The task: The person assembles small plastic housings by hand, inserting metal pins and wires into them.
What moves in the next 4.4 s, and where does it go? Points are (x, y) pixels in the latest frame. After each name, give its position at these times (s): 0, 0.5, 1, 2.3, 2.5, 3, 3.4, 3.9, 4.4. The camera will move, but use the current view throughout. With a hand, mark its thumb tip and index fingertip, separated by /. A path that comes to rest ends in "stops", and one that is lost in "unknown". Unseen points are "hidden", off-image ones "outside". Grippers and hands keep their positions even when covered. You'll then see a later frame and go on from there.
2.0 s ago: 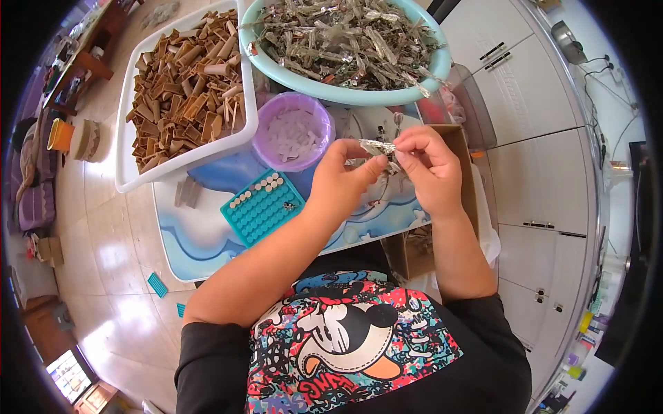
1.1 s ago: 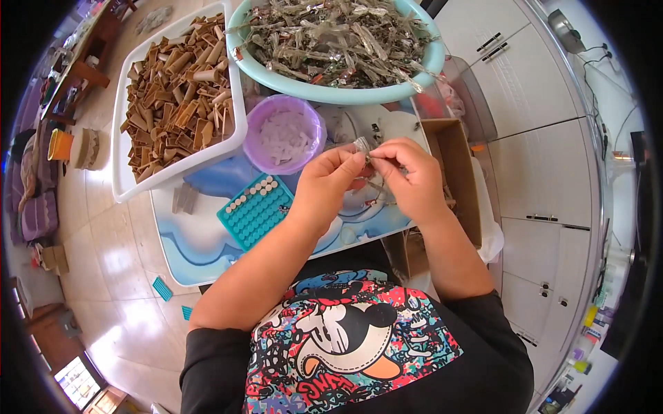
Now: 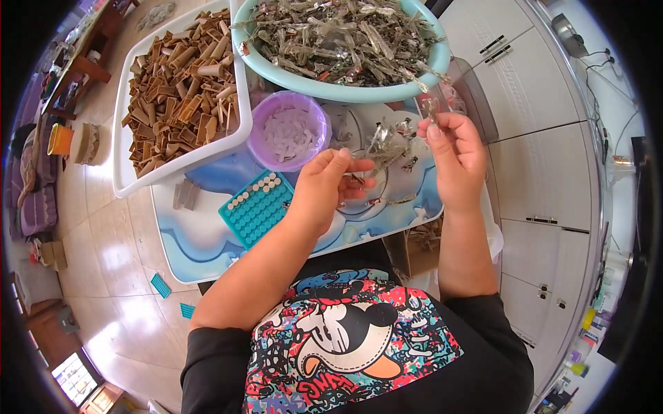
LED wire string with small circuit board: (430, 109) (399, 114) (395, 120) (384, 151) (395, 131) (399, 129) (423, 124) (375, 156) (285, 277)
tangled bunch of LED wire strings: (385, 153) (380, 159) (385, 159) (378, 172) (378, 169) (376, 158) (383, 159) (358, 163) (358, 163)
left hand: (347, 150)/(357, 158) (380, 170)/(378, 158) (367, 160)/(364, 155) (372, 166)/(367, 164) (363, 158)/(361, 152) (361, 166)/(360, 141) (360, 172)/(362, 141) (336, 181)/(343, 173) (251, 220)/(250, 206)
right hand: (433, 128)/(432, 118) (403, 134)/(405, 115) (410, 141)/(419, 109) (380, 154)/(376, 138) (401, 136)/(398, 122) (420, 131)/(418, 122) (443, 130)/(443, 118) (396, 171)/(398, 153) (294, 277)/(284, 261)

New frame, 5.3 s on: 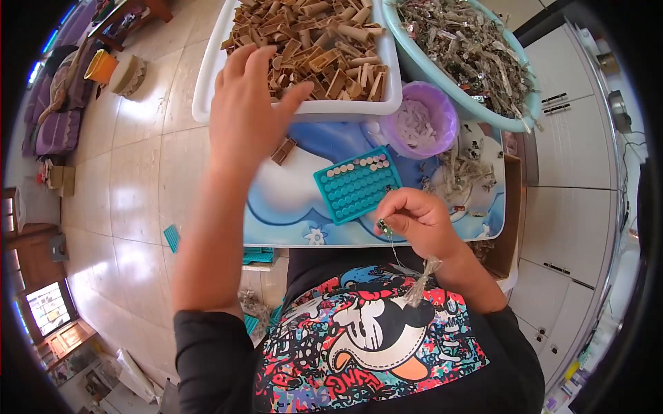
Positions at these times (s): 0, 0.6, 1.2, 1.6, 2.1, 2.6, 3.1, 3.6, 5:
LED wire string with small circuit board: (420, 282) (385, 258) (390, 259) (408, 252) (412, 258) (377, 274) (383, 272) (381, 279) (333, 281)
handful of brown plastic housing halves: hidden hidden hidden (266, 46) (201, 37) (258, 179) (281, 179) stops
small loose metal switch piece: (388, 189) (388, 189) (392, 196) (401, 188) (412, 178) stops
left hand: (303, 88)/(274, 52) (299, 81)/(283, 48) (294, 59)/(280, 40) (270, 26)/(268, 31) (181, 28)/(200, 17) (245, 162)/(249, 153) (266, 165)/(267, 147) (316, 157)/(320, 151) (346, 221)/(343, 207)
right hand: (384, 220)/(382, 217) (397, 216)/(397, 211) (407, 220)/(407, 215) (438, 214)/(439, 209) (435, 210)/(435, 207) (394, 226)/(395, 222) (393, 217)/(391, 217) (383, 222)/(381, 221) (354, 245)/(354, 239)

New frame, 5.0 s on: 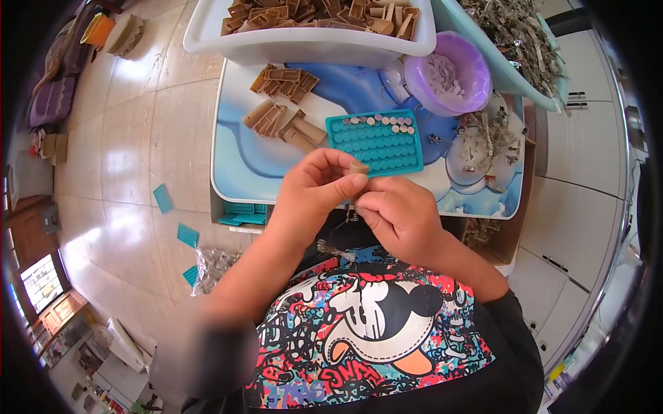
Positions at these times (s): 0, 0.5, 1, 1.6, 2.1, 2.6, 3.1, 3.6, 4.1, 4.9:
LED wire string with small circuit board: (337, 249) (351, 230) (351, 227) (349, 215) (369, 219) (352, 217) (355, 218) (349, 213) stops
brown plastic housing base: (355, 169) (361, 190) (359, 191) (348, 178) (341, 172) stops
left hand: (358, 176)/(355, 160) (347, 175)/(363, 163) (354, 180)/(364, 167) (339, 168)/(346, 157) (333, 166)/(336, 151) (337, 173)/(343, 160) (332, 168)/(344, 156) stops
right hand: (365, 207)/(366, 200) (378, 177)/(381, 173) (375, 177)/(376, 174) (362, 198)/(368, 180) (369, 197)/(376, 183) (357, 210)/(355, 200) (379, 127)/(378, 118) (349, 175)/(356, 170) (373, 122)/(377, 118) (361, 133)/(360, 120)

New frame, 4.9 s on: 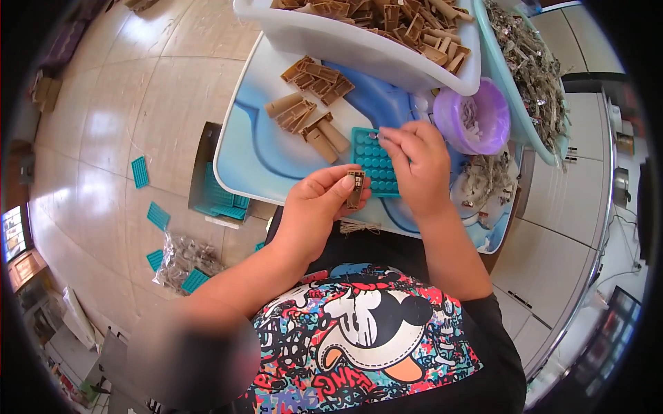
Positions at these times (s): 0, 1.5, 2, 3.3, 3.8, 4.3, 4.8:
LED wire string with small circuit board: (359, 227) (340, 245) (334, 240) (330, 237) (328, 236) (329, 244) (333, 247)
brown plastic housing base: (354, 188) (329, 198) (317, 199) (307, 194) (306, 193) (322, 203) (327, 204)
brown plastic housing cover: hidden (319, 140) (319, 140) (335, 143) (325, 118) (335, 201) (336, 204)
left hand: (349, 176)/(359, 169) (326, 180)/(338, 177) (312, 177)/(324, 176) (299, 173)/(312, 163) (292, 173)/(311, 163) (311, 184)/(335, 172) (319, 185)/(341, 169)
right hand: (382, 150)/(386, 138) (345, 162)/(334, 134) (329, 156)/(318, 128) (341, 164)/(339, 124) (326, 149)/(332, 104) (338, 224)/(342, 178) (339, 228)/(344, 187)

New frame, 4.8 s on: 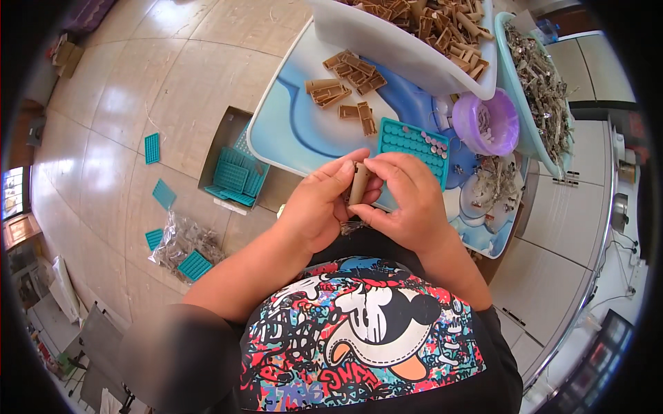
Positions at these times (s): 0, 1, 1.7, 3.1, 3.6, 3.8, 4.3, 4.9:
LED wire string with small circuit board: (352, 226) (366, 237) (363, 188) (376, 223) (383, 230) (384, 234) (383, 232) (383, 238)
brown plastic housing base: (351, 183) (383, 192) (392, 185) (392, 187) (391, 194) (395, 194) (399, 198) (397, 203)
brown plastic housing cover: (359, 184) (385, 189) (393, 183) (391, 187) (390, 193) (394, 194) (399, 197) (396, 201)
clear plastic pull tab: hidden hidden hidden hidden (439, 173) (414, 187) (411, 192) (410, 194)
left hand: (348, 163)/(366, 154) (391, 188)/(380, 162) (390, 197)/(387, 185) (392, 166)/(403, 171) (395, 173)/(402, 179) (398, 171)/(402, 183) (405, 181)/(414, 184) (400, 185)/(409, 185)
right hand: (361, 206)/(373, 165) (392, 181)/(390, 176) (409, 178)/(405, 165) (493, 110)/(491, 105) (450, 174)/(456, 169) (423, 194)/(431, 190) (418, 201)/(424, 195) (415, 201)/(421, 196)

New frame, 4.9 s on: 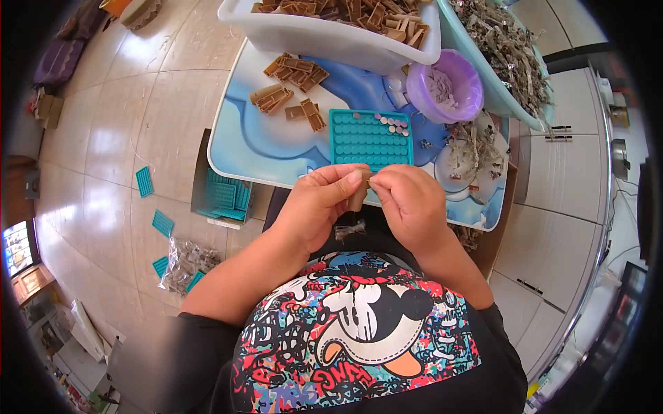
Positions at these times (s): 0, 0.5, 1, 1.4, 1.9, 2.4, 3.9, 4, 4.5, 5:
LED wire string with small circuit board: (350, 230) (370, 234) (372, 225) (491, 220) hidden hidden hidden hidden hidden hidden
brown plastic housing base: (358, 191) (363, 188) (365, 184) (501, 186) hidden hidden hidden hidden hidden hidden
brown plastic housing cover: (359, 190) (364, 188) (365, 184) (501, 186) hidden hidden hidden hidden hidden hidden
brown plastic housing base: hidden hidden hidden hidden (310, 103) (322, 163) (365, 182) stops
LED wire string with small circuit board: hidden hidden hidden hidden (474, 192) (482, 182) (387, 177) (383, 178) (352, 213) (345, 220)
left hand: (356, 173)/(369, 171) (356, 165)/(364, 167) (349, 165)/(352, 166) (314, 125)/(336, 108) (310, 112)/(314, 97) (346, 164)/(344, 146) (391, 183)/(388, 178) (388, 180)/(385, 177) (374, 192)/(373, 197) (366, 188)/(368, 199)
right hand: (377, 187)/(381, 180) (379, 179)/(379, 168) (369, 199)/(379, 177) (500, 199)/(506, 192) (495, 223)/(500, 218) (494, 173)/(495, 167) (407, 187)/(402, 183) (402, 188)/(398, 185) (383, 200)/(381, 191) (381, 201)/(384, 193)

